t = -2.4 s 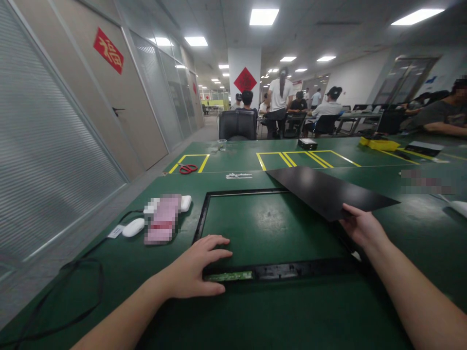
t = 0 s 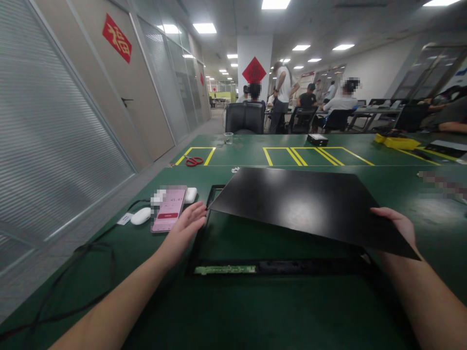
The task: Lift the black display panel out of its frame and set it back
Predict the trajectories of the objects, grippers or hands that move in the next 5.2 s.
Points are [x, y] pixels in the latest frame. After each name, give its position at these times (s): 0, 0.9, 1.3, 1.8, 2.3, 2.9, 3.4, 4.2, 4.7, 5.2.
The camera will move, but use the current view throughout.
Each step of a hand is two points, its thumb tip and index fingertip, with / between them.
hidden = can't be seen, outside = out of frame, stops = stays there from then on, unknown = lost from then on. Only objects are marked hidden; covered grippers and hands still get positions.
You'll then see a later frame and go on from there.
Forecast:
black display panel: [303, 202] [257, 209] [253, 208] [263, 216] [268, 218] stops
left hand: [206, 215]/[204, 204] [193, 213]/[199, 200] [192, 215]/[192, 196] [210, 226]/[201, 206] [212, 229]/[205, 212] [217, 231]/[210, 215] [219, 232]/[216, 212] [219, 234]/[215, 213] [217, 228]/[212, 210] [214, 229]/[210, 213]
right hand: [366, 212]/[364, 207] [336, 215]/[330, 205] [338, 212]/[333, 200] [343, 212]/[341, 205] [340, 215]/[337, 212] [338, 216]/[334, 217] stops

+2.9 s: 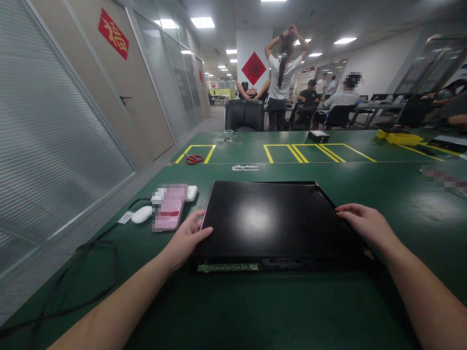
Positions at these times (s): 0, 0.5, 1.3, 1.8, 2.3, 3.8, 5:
left hand: [218, 229]/[211, 213] [220, 230]/[216, 209] [220, 231]/[215, 211] [218, 226]/[213, 208] [215, 227]/[211, 211] [218, 244]/[219, 228] [202, 257]/[213, 252]

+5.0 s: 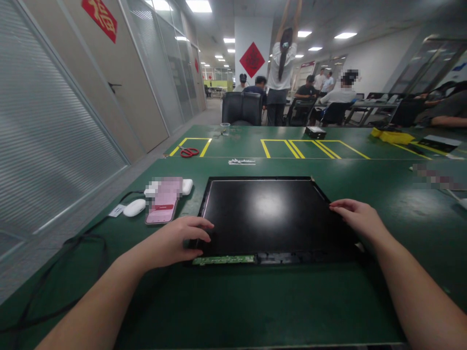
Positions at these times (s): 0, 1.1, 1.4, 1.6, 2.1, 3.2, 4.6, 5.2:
left hand: [197, 251]/[208, 246] [195, 250]/[207, 250] [196, 249]/[207, 251] [197, 249]/[207, 252] [195, 249]/[206, 251] [197, 251]/[202, 251] [197, 252]/[208, 220] [193, 252]/[209, 219]
right hand: [332, 207]/[329, 209] [333, 207]/[331, 208] [332, 207]/[331, 208] [332, 207]/[331, 208] [332, 207]/[330, 208] [334, 254]/[324, 236] [341, 253]/[321, 210] [345, 250]/[319, 210]

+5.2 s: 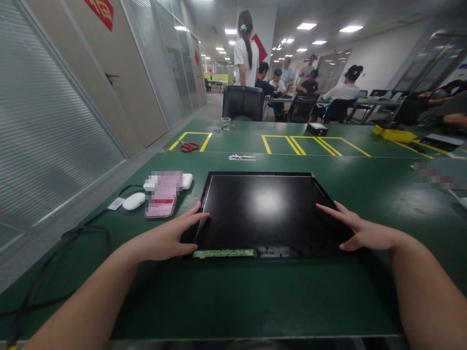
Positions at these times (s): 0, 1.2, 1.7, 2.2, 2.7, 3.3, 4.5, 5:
black display panel: [266, 207] [267, 205] [267, 205] [268, 205] [267, 204] [264, 201] [265, 199] [268, 193]
left hand: [193, 246]/[208, 214] [191, 245]/[213, 221] [192, 243]/[213, 221] [202, 230]/[206, 205] [202, 217]/[204, 207] [200, 209]/[202, 195] [211, 210]/[211, 192] [207, 209]/[206, 184]
right hand: [343, 245]/[319, 207] [321, 213]/[319, 202] [322, 215]/[319, 204] [325, 210]/[322, 199] [329, 207]/[327, 198] [326, 208]/[322, 202] [326, 208]/[322, 201] unknown

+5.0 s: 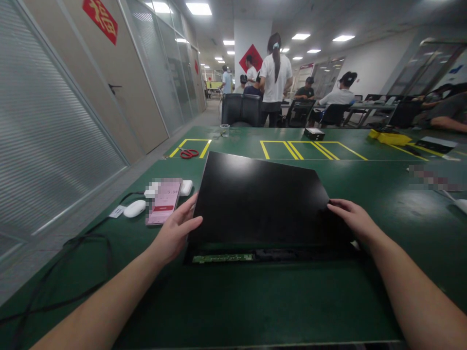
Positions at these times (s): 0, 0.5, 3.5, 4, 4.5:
black display panel: [266, 198] [276, 190] [353, 184] [324, 179] [303, 184]
left hand: [206, 216]/[206, 191] [196, 209]/[203, 189] unknown

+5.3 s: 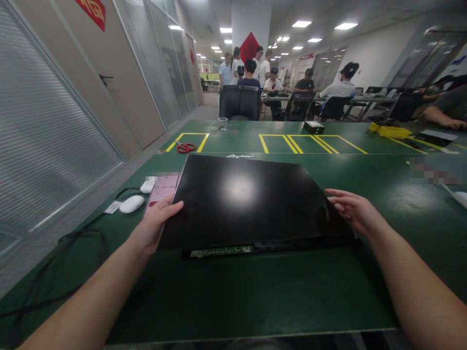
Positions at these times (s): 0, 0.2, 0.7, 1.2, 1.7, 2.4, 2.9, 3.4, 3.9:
black display panel: [250, 198] [256, 201] [260, 200] stops
left hand: [190, 203]/[194, 190] [196, 204]/[191, 193] [203, 205]/[202, 193] [206, 208]/[205, 193] [206, 209]/[204, 195] [211, 215]/[207, 197] stops

